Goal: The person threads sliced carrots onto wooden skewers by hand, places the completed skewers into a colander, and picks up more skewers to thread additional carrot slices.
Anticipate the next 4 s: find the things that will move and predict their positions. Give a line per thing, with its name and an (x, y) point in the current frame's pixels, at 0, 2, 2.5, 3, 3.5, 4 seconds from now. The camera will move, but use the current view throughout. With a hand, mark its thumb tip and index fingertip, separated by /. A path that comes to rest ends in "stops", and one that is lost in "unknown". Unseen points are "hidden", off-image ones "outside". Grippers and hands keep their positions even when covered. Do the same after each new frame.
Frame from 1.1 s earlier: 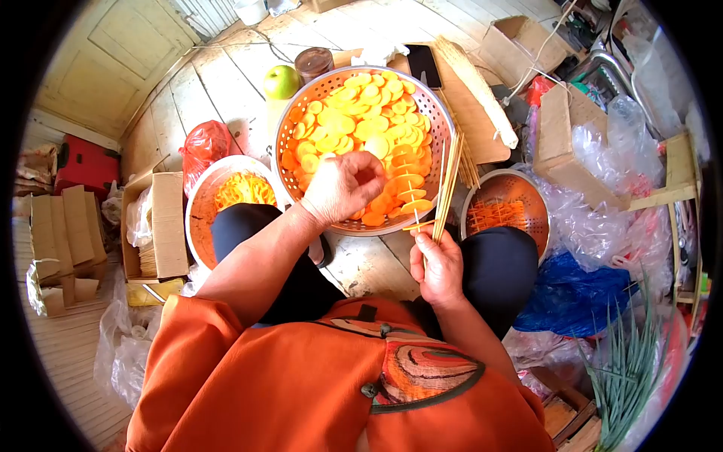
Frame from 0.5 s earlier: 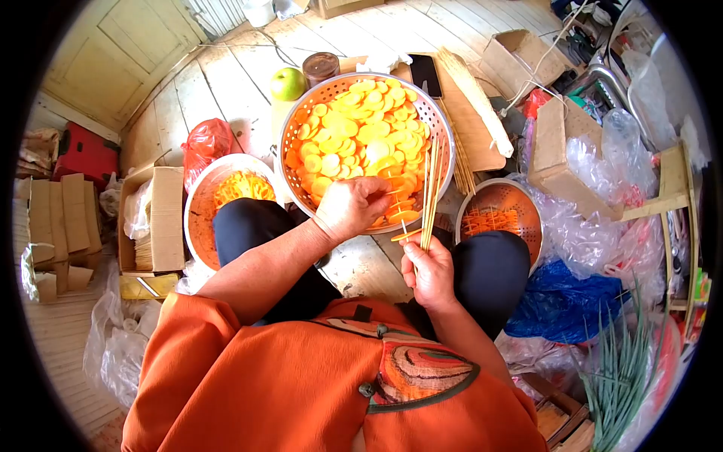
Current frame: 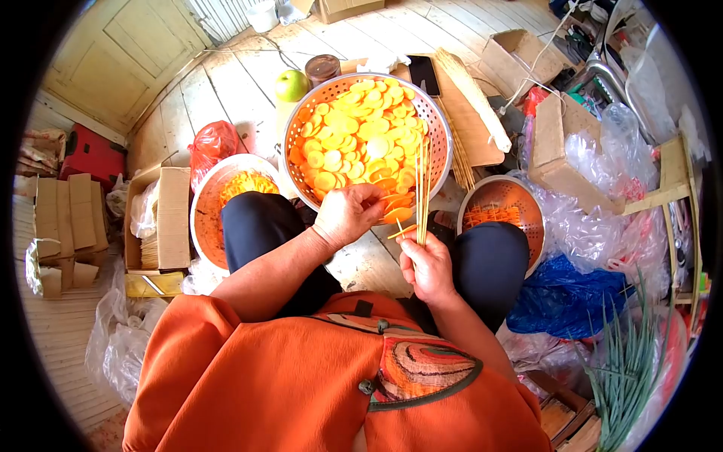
left hand: (384, 205)/(378, 198) (374, 193)/(367, 187) (366, 184)/(362, 175) (367, 185)/(363, 179) (368, 191)/(366, 187) (373, 196)/(370, 192)

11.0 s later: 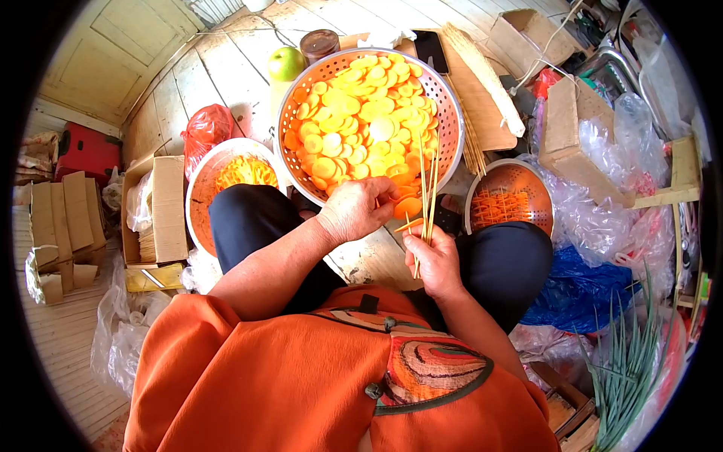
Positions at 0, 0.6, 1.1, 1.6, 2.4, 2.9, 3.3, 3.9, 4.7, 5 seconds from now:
bunch of bare wooden skewers: (428, 192) (428, 193) (428, 193) (428, 193) (434, 191) (444, 188) (439, 186) (442, 185) (441, 185) (447, 185)
left hand: (388, 209)/(389, 197) (389, 209)/(390, 198) (389, 209)/(390, 198) (391, 208)/(391, 198) (390, 202)/(391, 194) (375, 164)/(374, 162) (404, 210)/(399, 203) (396, 201)/(395, 192) (394, 204)/(392, 196) (407, 233)/(409, 218)

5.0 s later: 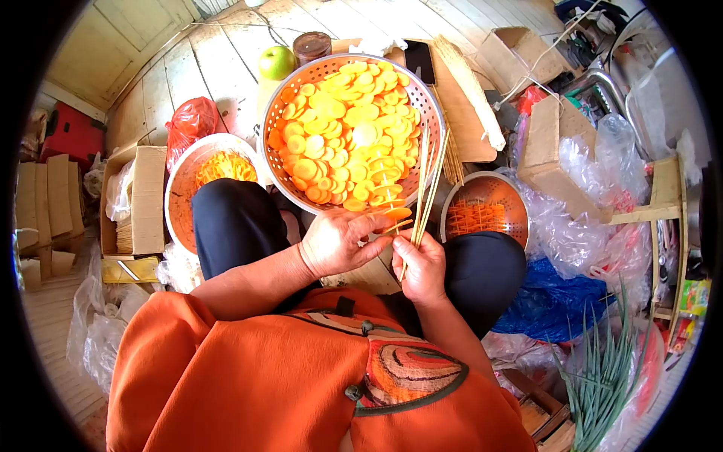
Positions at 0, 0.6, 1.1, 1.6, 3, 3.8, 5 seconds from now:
wooden skewer full of carrot slices: (389, 194) (382, 197) (458, 159) (538, 214) (493, 226) hidden hidden
bunch of bare wooden skewers: (426, 193) (423, 195) (495, 180) (555, 229) (500, 229) (530, 161) (398, 71)
left hand: (384, 237)/(387, 223) (381, 244)/(384, 231) (326, 178)/(329, 172) (282, 123)/(284, 120) (302, 131)/(300, 130) (354, 118)/(355, 113) (325, 49)/(327, 45)
right hand: (398, 239)/(397, 237) (394, 242)/(393, 242) (466, 219)/(458, 219) (531, 248)/(526, 247) (492, 251)/(490, 253) (516, 199)/(504, 198) (398, 115)/(390, 119)

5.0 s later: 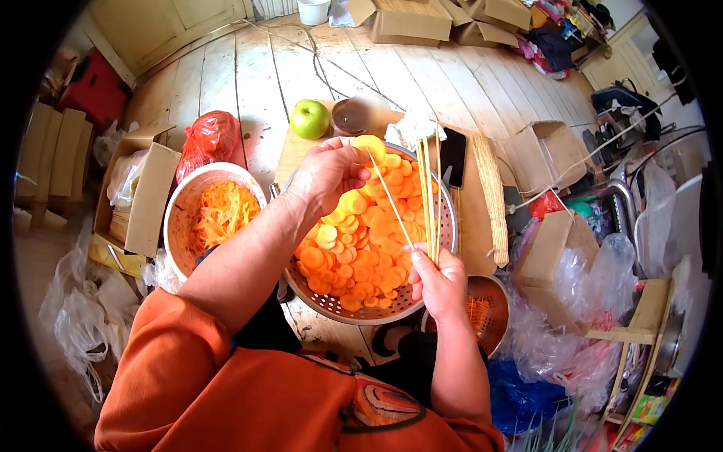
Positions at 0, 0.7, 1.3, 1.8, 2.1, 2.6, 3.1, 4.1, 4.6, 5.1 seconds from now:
bunch of bare wooden skewers: (432, 201) (436, 199) (440, 197) (463, 194) (455, 196) (443, 200) (439, 201) (455, 197) (480, 197) (472, 199)
single wooden skewer: (392, 202) (400, 211) (408, 219) (425, 202) (414, 202) (398, 201) (390, 199) (412, 196) (438, 191) (433, 197)
round carrot slice: (368, 148) (366, 148) (396, 185) (432, 226) (426, 233) (416, 244) (413, 246) (425, 232) (445, 226) (439, 227)
round carrot slice: hidden hidden hidden hidden hidden (377, 147) (355, 131) (418, 213) (442, 207) (436, 207)
left hand: (366, 153)/(368, 146) (364, 150)/(359, 148) (392, 196)/(389, 190) (386, 216)/(393, 207) (378, 226)/(377, 210) (370, 151)/(366, 146) (351, 133)/(349, 130) (412, 227)/(416, 213) (411, 252)/(427, 234) (387, 223)/(384, 216)

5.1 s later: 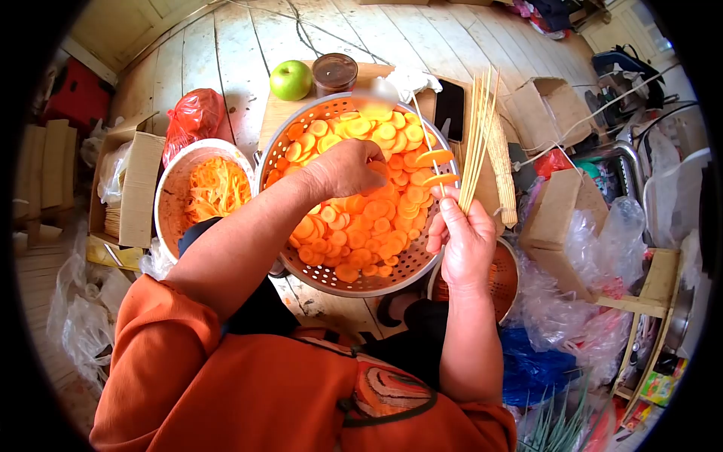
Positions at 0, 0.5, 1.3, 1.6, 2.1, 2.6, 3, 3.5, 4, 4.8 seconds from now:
bunch of bare wooden skewers: (476, 147) (457, 144) (429, 150) (432, 149) (437, 146) (437, 144) (453, 144) (431, 152) (423, 152) (432, 149)
single wooden skewer: (429, 146) (406, 135) (368, 146) (370, 148) (382, 151) (386, 148) (400, 144) (373, 153) (364, 151) (380, 158)
round carrot slice: (439, 181) (424, 182) (402, 204) (406, 206) (407, 198) (406, 189) (417, 185) (402, 199) (396, 204) (400, 199)
round carrot slice: (434, 158) (417, 161) (391, 181) (394, 183) (395, 174) (396, 165) (409, 164) (389, 177) (384, 182) (388, 176)
round carrot slice: hidden hidden (327, 84) (327, 83) (363, 116) (384, 144) (400, 144) (376, 157) (369, 161) (376, 153)
round carrot slice: hidden hidden hidden hidden hidden hidden hidden hidden (324, 82) (356, 109)
left hand: (380, 180)/(377, 173) (363, 172)/(355, 163) (322, 87)/(321, 81) (323, 86)/(321, 83) (370, 121)/(363, 120) (383, 155)/(381, 148) (345, 183)/(351, 169) (348, 142)/(345, 138) (314, 83)/(317, 83) (354, 123)/(346, 117)
right hand: (449, 199)/(439, 190) (433, 200)/(423, 192) (415, 219)/(406, 214) (419, 219)/(410, 216) (418, 215)/(410, 209) (415, 207)/(407, 201) (429, 201)/(419, 195) (416, 215)/(407, 210) (409, 219)/(399, 214) (412, 216)/(403, 209)

